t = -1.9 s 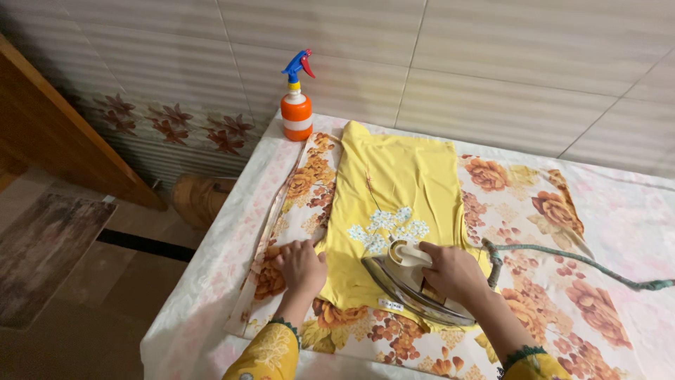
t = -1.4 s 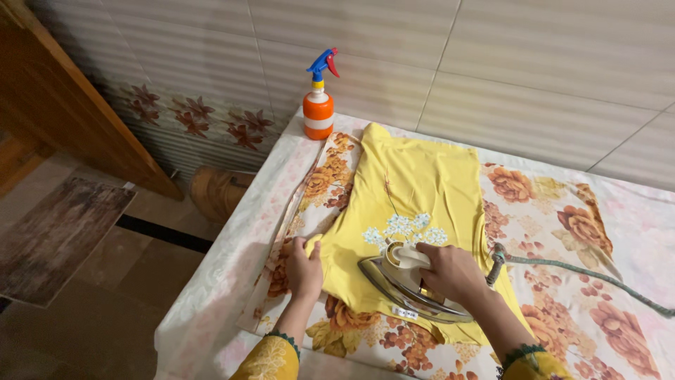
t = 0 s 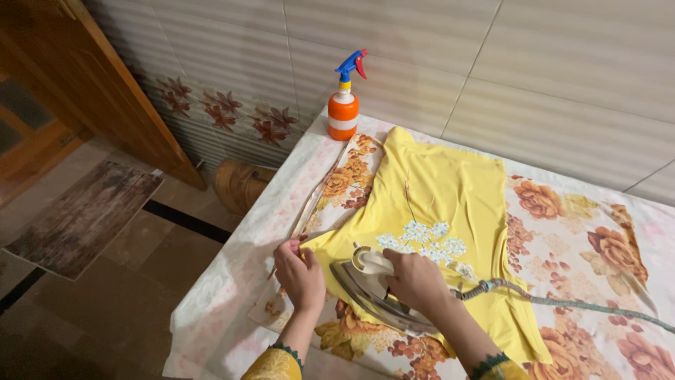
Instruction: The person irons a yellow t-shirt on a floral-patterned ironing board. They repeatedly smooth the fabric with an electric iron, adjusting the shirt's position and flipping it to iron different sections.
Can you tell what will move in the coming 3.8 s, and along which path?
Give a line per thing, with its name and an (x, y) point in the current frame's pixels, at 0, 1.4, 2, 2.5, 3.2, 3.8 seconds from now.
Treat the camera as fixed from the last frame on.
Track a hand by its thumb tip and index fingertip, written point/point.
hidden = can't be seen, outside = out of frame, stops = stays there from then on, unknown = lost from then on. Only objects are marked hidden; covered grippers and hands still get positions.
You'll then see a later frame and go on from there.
cream electric iron: (385, 289) (438, 306) (426, 287) (426, 289) (466, 329) (485, 332)
left hand: (308, 250)/(298, 244) (347, 255)/(342, 247) (354, 234)/(348, 224) (352, 234)/(347, 226) (352, 235)/(348, 227) (370, 250)/(361, 230)
right hand: (388, 278)/(388, 262) (441, 289)/(447, 276) (429, 267)/(445, 262) (434, 274)/(448, 268) (484, 332)/(498, 315) (497, 325)/(506, 279)

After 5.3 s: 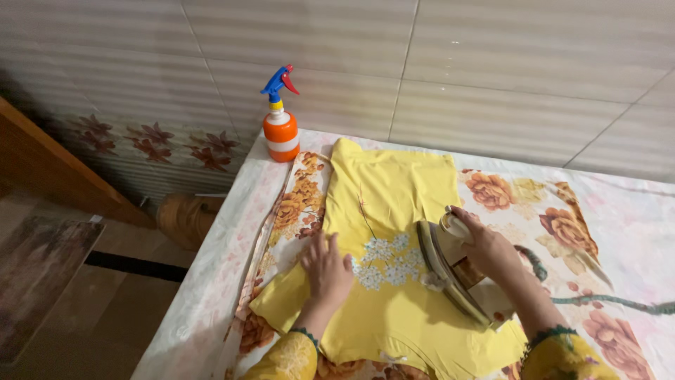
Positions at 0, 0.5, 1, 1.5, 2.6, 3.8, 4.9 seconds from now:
cream electric iron: (466, 269) (439, 230) (393, 207) (347, 214) (351, 215) (541, 265) (590, 311)
left hand: (347, 256)/(331, 234) (320, 239)/(312, 233) (315, 233)/(309, 228) (293, 240)/(286, 232) (286, 251)/(277, 245) (359, 271)/(353, 249) (355, 297)/(344, 285)
right hand: (467, 246)/(455, 203) (447, 214)/(441, 199) (408, 204)/(390, 195) (362, 208)/(345, 202) (361, 201)/(349, 192) (559, 239)/(560, 223) (436, 379)/(431, 321)

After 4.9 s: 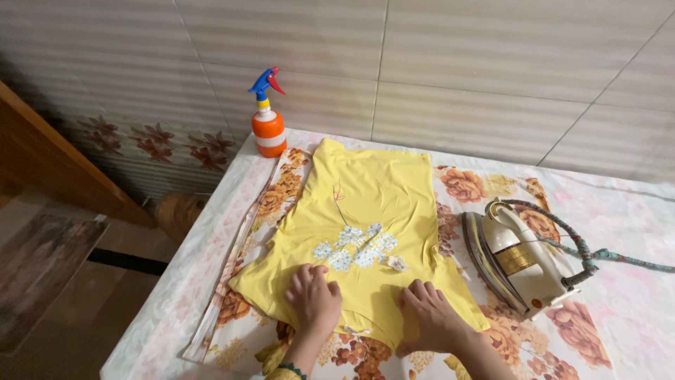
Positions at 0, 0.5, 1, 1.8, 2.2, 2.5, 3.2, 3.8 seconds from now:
yellow t-shirt with white flowers: (364, 243) (368, 235) (361, 234) (368, 269) (366, 276) (378, 276) (389, 243) (383, 250)
left hand: (331, 282)/(322, 270) (296, 315)/(293, 292) (248, 301)/(252, 286) (160, 275)/(163, 216) (271, 201)/(268, 173) (295, 183)/(294, 173) (347, 147)/(340, 127) (327, 257)/(324, 237)
right hand: (402, 356)/(400, 303) (422, 311)/(416, 298) (437, 303)/(427, 283) (512, 277)/(499, 231) (490, 222)/(488, 200) (485, 208)/(478, 210) (442, 161)/(467, 129) (414, 279)/(419, 270)

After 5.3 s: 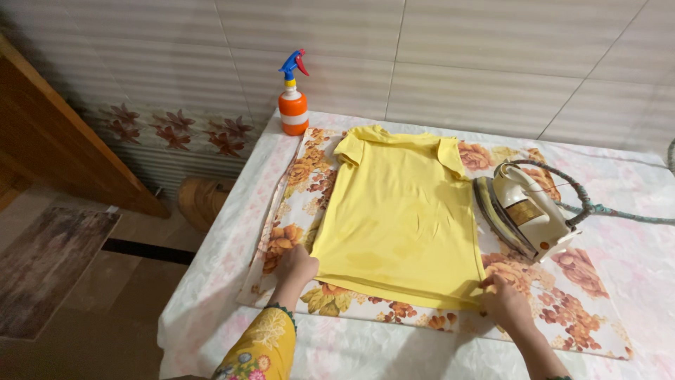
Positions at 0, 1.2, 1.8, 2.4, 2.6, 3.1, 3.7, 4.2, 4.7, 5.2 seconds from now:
cream electric iron: (521, 215) (516, 212) (511, 214) (473, 233) (457, 227) (434, 208) (422, 261) (470, 243) (465, 257) (473, 248)
left hand: (308, 260)/(304, 256) (413, 245)/(412, 231) (404, 247)/(403, 234) (386, 240)/(382, 228) (381, 241)/(374, 225) (372, 250)/(370, 235) (350, 234)/(343, 227) (362, 247)/(355, 239) (365, 248)/(356, 240) (415, 261)/(414, 242)
right hand: (484, 296)/(485, 286) (519, 196)/(532, 187) (519, 206)/(529, 191) (480, 226)/(480, 213) (463, 221)/(465, 208) (439, 193)/(444, 184) (432, 255)/(431, 235) (478, 223)/(488, 219) (469, 244)/(471, 234) (482, 224)/(492, 232)

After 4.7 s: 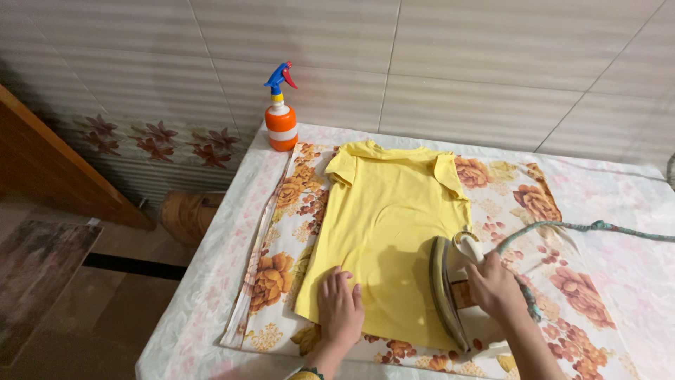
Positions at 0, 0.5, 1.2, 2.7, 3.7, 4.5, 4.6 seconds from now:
cream electric iron: (464, 293) (473, 287) (469, 238) (459, 306) (463, 273) (393, 283) (380, 287)
left hand: (357, 284)/(347, 275) (411, 298)/(410, 274) (412, 294)/(411, 267) (394, 300)/(389, 280) (388, 299)/(385, 281) (334, 293)/(332, 274) (325, 291)/(322, 274)
right hand: (468, 276)/(470, 264) (481, 256)/(492, 263) (474, 212)/(485, 214) (464, 276)/(478, 281) (466, 241)/(479, 243) (392, 255)/(405, 254) (377, 258)/(390, 256)

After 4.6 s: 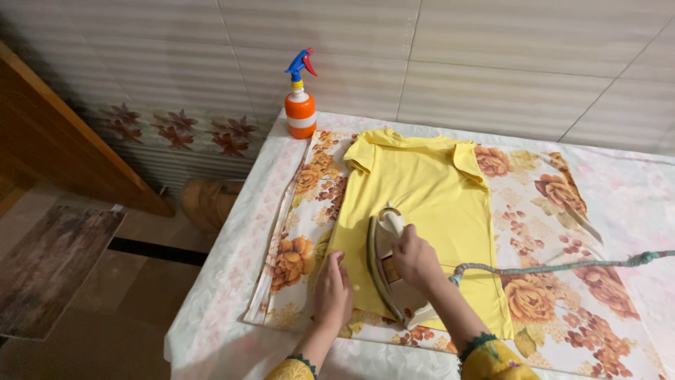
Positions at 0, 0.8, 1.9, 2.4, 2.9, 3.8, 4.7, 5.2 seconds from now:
cream electric iron: (395, 268) (407, 304) (381, 270) (356, 265) (376, 290) (454, 237) (429, 260) (395, 234)
left hand: (342, 271)/(339, 255) (324, 267)/(316, 257) (324, 273)/(314, 268) (293, 264)/(285, 262) (301, 249)/(296, 249) (365, 256)/(361, 246) (367, 255)/(360, 245) (352, 238)/(343, 236)
right hand: (394, 240)/(406, 239) (410, 280)/(420, 274) (388, 258)/(381, 246) (361, 249)/(357, 239) (390, 273)/(382, 256) (468, 214)/(468, 213) (438, 245)/(436, 233) (406, 218)/(400, 209)

